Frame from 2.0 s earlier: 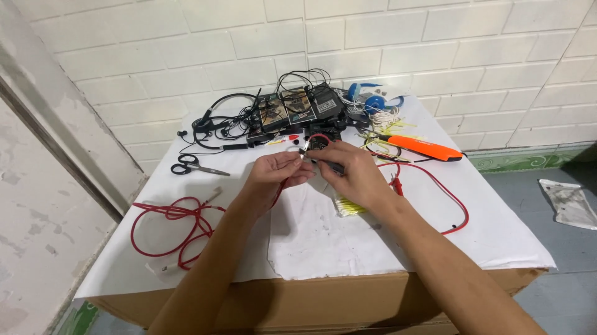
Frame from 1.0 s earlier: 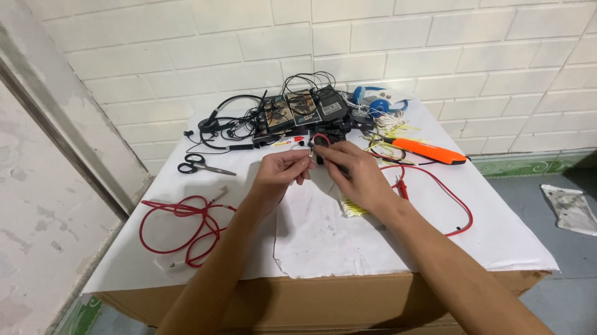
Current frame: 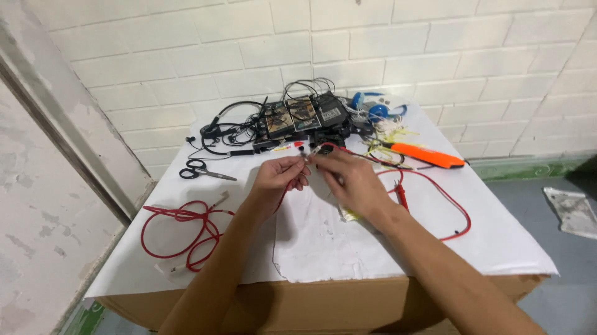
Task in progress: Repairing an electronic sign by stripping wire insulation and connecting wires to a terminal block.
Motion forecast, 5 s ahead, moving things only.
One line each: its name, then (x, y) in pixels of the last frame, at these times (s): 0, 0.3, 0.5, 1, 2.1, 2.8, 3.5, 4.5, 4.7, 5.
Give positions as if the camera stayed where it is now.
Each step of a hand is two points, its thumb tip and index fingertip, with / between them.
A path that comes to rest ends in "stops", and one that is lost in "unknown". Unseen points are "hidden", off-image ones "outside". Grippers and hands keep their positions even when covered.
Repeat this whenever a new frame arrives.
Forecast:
light blue utility knife: (334, 174) (334, 176) (339, 164) (337, 167) (333, 172) (335, 156) (332, 166) (338, 161) (347, 153) (333, 165)
left hand: (301, 163)/(308, 163) (300, 162)/(307, 162) (300, 160)/(307, 160) (301, 163)/(302, 153) (298, 165)/(288, 134) (297, 163)/(289, 140) (304, 163)/(293, 137) (298, 161)/(286, 145) stops
right hand: (324, 172)/(309, 159) (322, 175)/(309, 162) (331, 163)/(320, 148) (327, 166)/(316, 152) (320, 170)/(312, 158) (325, 161)/(325, 136) (322, 167)/(313, 154) (332, 160)/(324, 148) (339, 155)/(334, 135) (328, 164)/(319, 148)

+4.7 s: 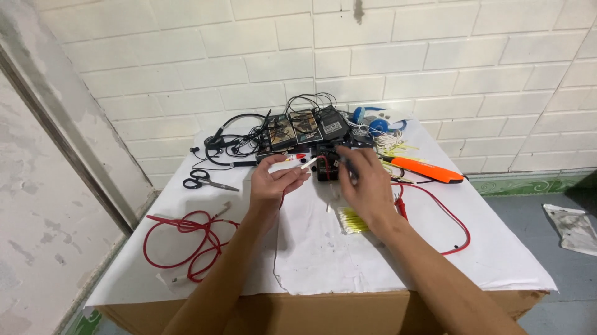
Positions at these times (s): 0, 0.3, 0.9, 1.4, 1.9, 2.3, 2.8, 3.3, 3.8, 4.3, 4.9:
light blue utility knife: (349, 167) (335, 178) (338, 180) (324, 194) (326, 193) (323, 195) (342, 178) (337, 178) (331, 183) stops
left hand: (298, 171)/(285, 159) (300, 173)/(285, 159) (300, 188)/(297, 177) (302, 192)/(300, 184) (296, 196)/(298, 195) (297, 196)/(297, 196) (310, 194)/(303, 190) (310, 181)/(305, 188) (310, 176)/(313, 180) (307, 179)/(309, 176) (308, 179)/(292, 152)
right hand: (340, 168)/(336, 149) (330, 177)/(321, 161) (333, 182)/(327, 168) (322, 197)/(317, 192) (325, 197)/(318, 191) (322, 203)/(315, 196) (342, 180)/(333, 171) (334, 186)/(329, 172) (324, 183)/(316, 170) (322, 186)/(317, 175) (325, 188)/(318, 178)

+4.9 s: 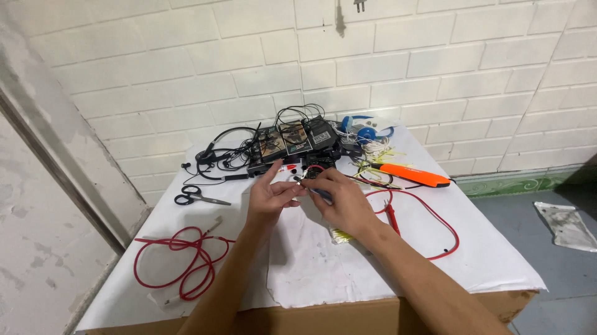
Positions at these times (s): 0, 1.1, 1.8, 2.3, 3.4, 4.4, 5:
light blue utility knife: (320, 193) (351, 180) hidden hidden hidden (383, 190) (383, 190)
left hand: (296, 189)/(280, 163) (277, 184)/(281, 176) (298, 208)/(301, 202) (290, 199)/(288, 198) (308, 205)/(307, 202) (309, 207)/(313, 191) (310, 212)/(313, 204)
right hand: (312, 197)/(304, 188) (345, 178)/(340, 170) (354, 192)/(349, 191) (346, 191)/(341, 190) (344, 190)/(344, 186) (326, 187)/(324, 176) (322, 189)/(323, 184)

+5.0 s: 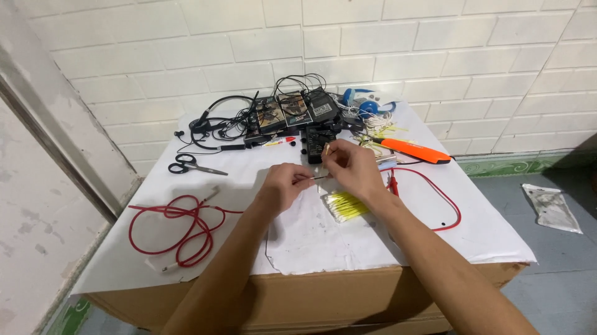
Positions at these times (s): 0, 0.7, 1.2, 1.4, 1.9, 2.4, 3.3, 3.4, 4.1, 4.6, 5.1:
left hand: (310, 185)/(313, 177) (309, 170)/(312, 180) stops

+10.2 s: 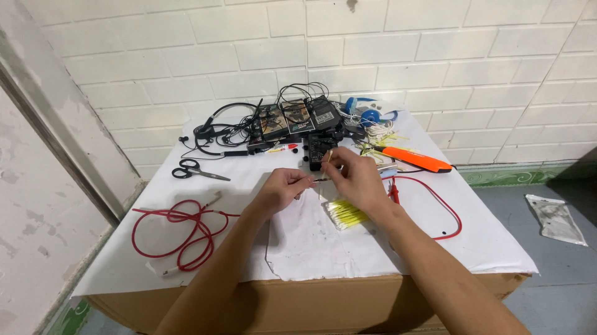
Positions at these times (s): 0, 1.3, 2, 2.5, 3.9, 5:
right hand: (324, 168)/(325, 163) (322, 178)/(327, 180) (320, 180)/(325, 181) (324, 175)/(328, 176) (323, 172)/(320, 165) (322, 175)/(317, 169)

